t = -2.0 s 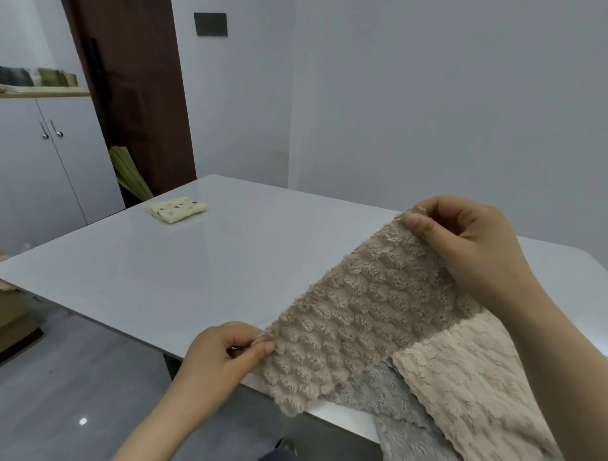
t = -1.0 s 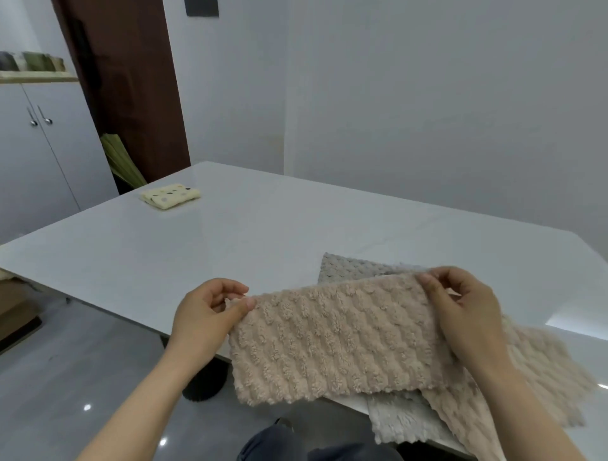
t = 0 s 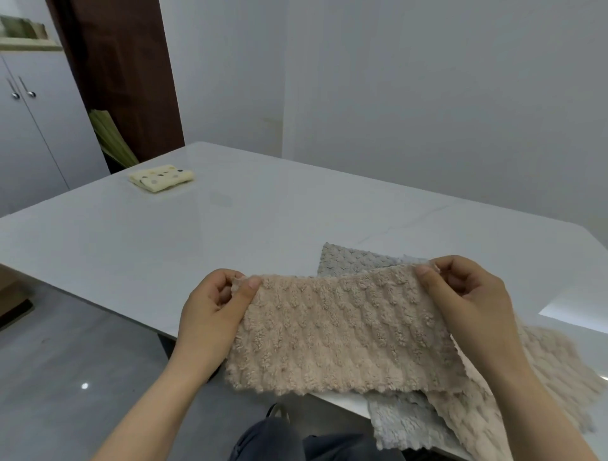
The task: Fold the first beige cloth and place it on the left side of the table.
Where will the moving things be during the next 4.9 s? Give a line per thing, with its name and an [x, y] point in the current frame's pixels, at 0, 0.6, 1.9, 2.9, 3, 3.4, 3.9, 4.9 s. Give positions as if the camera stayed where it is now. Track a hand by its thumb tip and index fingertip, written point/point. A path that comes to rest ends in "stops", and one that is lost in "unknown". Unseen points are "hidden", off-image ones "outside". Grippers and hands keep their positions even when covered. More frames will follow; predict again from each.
beige shell-pattern cloth: [342, 333] [321, 338] [302, 368] [285, 363] [284, 356] [273, 346] [281, 341] [271, 254]
left hand: [259, 276]/[254, 290] [299, 300]/[294, 288] [283, 300]/[283, 293] [280, 309]/[283, 292] [273, 305]/[276, 291] [253, 296]/[257, 282] [238, 278]/[242, 276] [209, 214]/[211, 207]
right hand: [419, 263]/[419, 280] [361, 283]/[357, 274] [297, 301]/[312, 301] [311, 300]/[318, 297] [323, 310]/[328, 296] [332, 322]/[341, 309] [333, 297]/[343, 290] [325, 300]/[331, 264]

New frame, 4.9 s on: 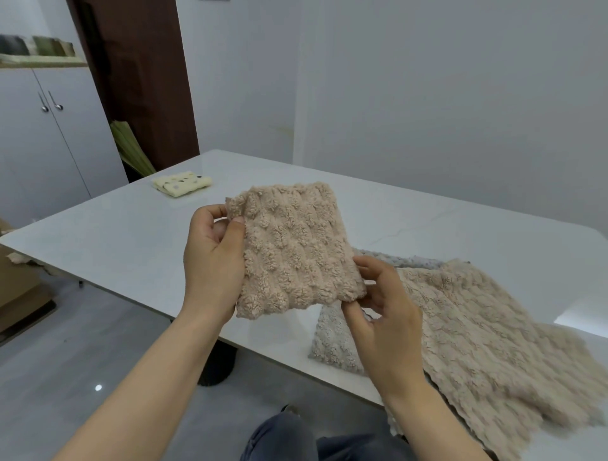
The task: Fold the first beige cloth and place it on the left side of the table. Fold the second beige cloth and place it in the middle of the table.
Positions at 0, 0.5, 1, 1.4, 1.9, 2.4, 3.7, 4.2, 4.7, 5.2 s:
beige shell-pattern cloth: [293, 249] [295, 258] [290, 268] [273, 287] [228, 279] [219, 254] [213, 264] stops
left hand: [238, 213]/[239, 207] [252, 211]/[253, 201] [246, 223]/[246, 220] [235, 277]/[240, 282] [187, 260]/[191, 262] [191, 233]/[189, 236] [181, 250]/[180, 242] [262, 288]/[264, 276] [348, 309]/[354, 300] [394, 324]/[400, 311]
right hand: [342, 292]/[349, 258] [340, 255]/[319, 261] [320, 251]/[321, 243] [296, 265]/[295, 270] [243, 273]/[247, 275] [231, 251]/[235, 254] [247, 266]/[256, 262] [310, 285]/[306, 277] [411, 305]/[408, 299] [439, 346]/[440, 335]

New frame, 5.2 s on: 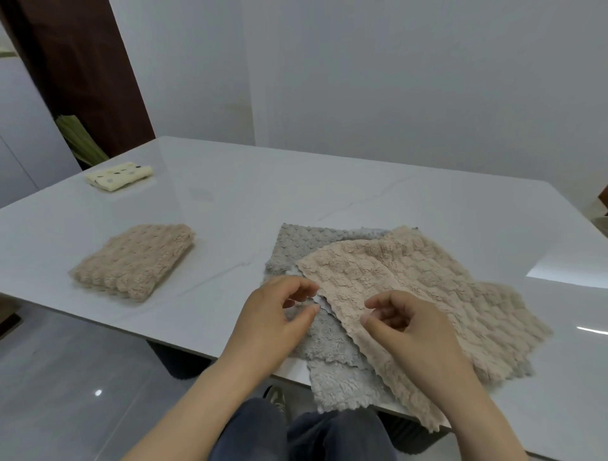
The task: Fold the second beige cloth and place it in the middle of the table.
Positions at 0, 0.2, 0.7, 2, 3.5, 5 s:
beige basket-weave cloth: [427, 299] [427, 299] [424, 298] [357, 220] [306, 252] [285, 266]
left hand: [318, 302]/[324, 287] [329, 299]/[335, 279] [344, 307]/[345, 285] [261, 110]/[268, 123] [170, 146]/[157, 157] [207, 158]/[211, 157]
right hand: [363, 318]/[363, 308] [355, 331]/[360, 317] [364, 325]/[359, 328] [413, 102]/[395, 109] [353, 127]/[347, 121] [255, 157]/[270, 173]

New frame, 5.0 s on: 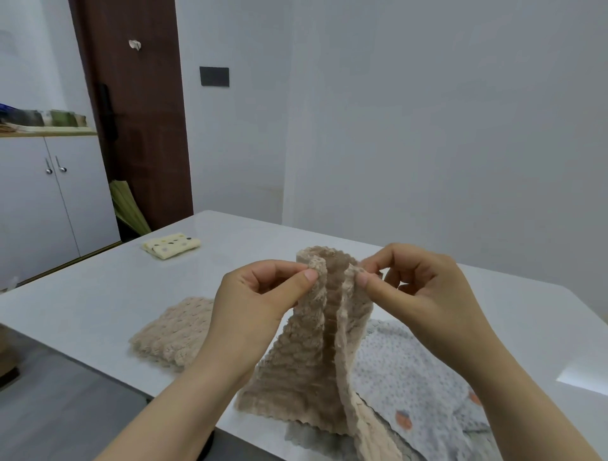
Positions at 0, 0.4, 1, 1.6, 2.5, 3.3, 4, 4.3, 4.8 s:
beige basket-weave cloth: [323, 352] [324, 364] [320, 369] [312, 364] [319, 308] [291, 309] [302, 356] [316, 367] [325, 394]
left hand: [313, 272]/[316, 271] [316, 282]/[321, 278] [319, 287]/[327, 286] [300, 278]/[307, 279] [261, 210]/[271, 209] [263, 205]/[271, 211] [315, 272]/[307, 259] [309, 317]/[305, 312] [316, 355]/[304, 344]
right hand: [355, 278]/[366, 292] [336, 279]/[342, 292] [329, 280]/[335, 293] [326, 281]/[332, 294] [381, 222]/[375, 221] [387, 248]/[381, 231] [329, 259]/[325, 267] [330, 275]/[331, 282] [349, 295]/[355, 311]

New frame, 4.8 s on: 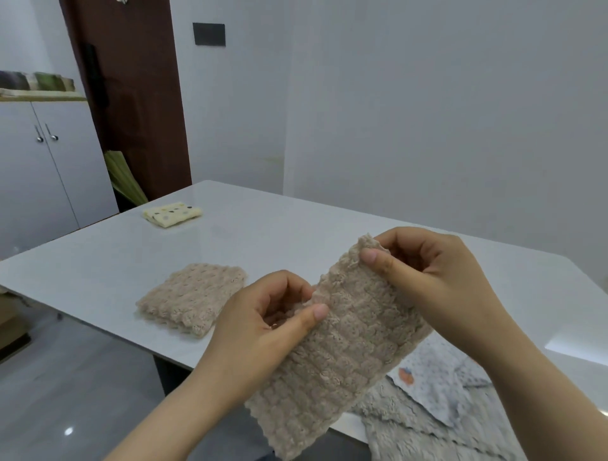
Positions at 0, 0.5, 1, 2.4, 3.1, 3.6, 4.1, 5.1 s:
beige basket-weave cloth: [337, 347] [351, 355] [355, 360] [351, 365] [346, 353] [328, 356] [316, 365] [314, 374]
left hand: [328, 310]/[314, 301] [308, 356]/[264, 370] [288, 370]/[264, 387] [264, 321]/[255, 319] [275, 296]/[266, 309] [299, 296]/[288, 305] [298, 327]/[299, 327] [289, 317]/[297, 325]
right hand: [362, 251]/[367, 268] [387, 262]/[389, 276] [406, 270]/[406, 285] [427, 303]/[424, 318] [415, 299]/[417, 315] [353, 313]/[358, 320] [345, 320]/[335, 303] [309, 319]/[318, 319]

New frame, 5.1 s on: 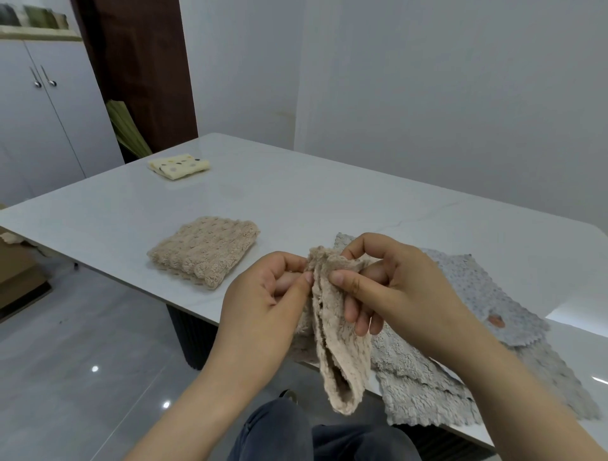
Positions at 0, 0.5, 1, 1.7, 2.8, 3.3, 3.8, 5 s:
beige basket-weave cloth: [337, 328] [336, 327] [323, 318] [310, 307] [320, 283] [311, 247] [305, 196] [300, 163]
left hand: [311, 269]/[319, 278] [331, 284]/[325, 273] [297, 270]/[303, 260] [270, 257]/[279, 252] [284, 243]/[272, 227] [280, 236]/[280, 212] [275, 181]/[287, 179] [284, 157]/[290, 150]
right hand: [333, 273]/[342, 272] [331, 267]/[341, 271] [353, 286]/[357, 262] [354, 302]/[360, 284] [341, 273]/[335, 266] [338, 238]/[331, 238] [324, 187]/[325, 202] [315, 157]/[318, 168]

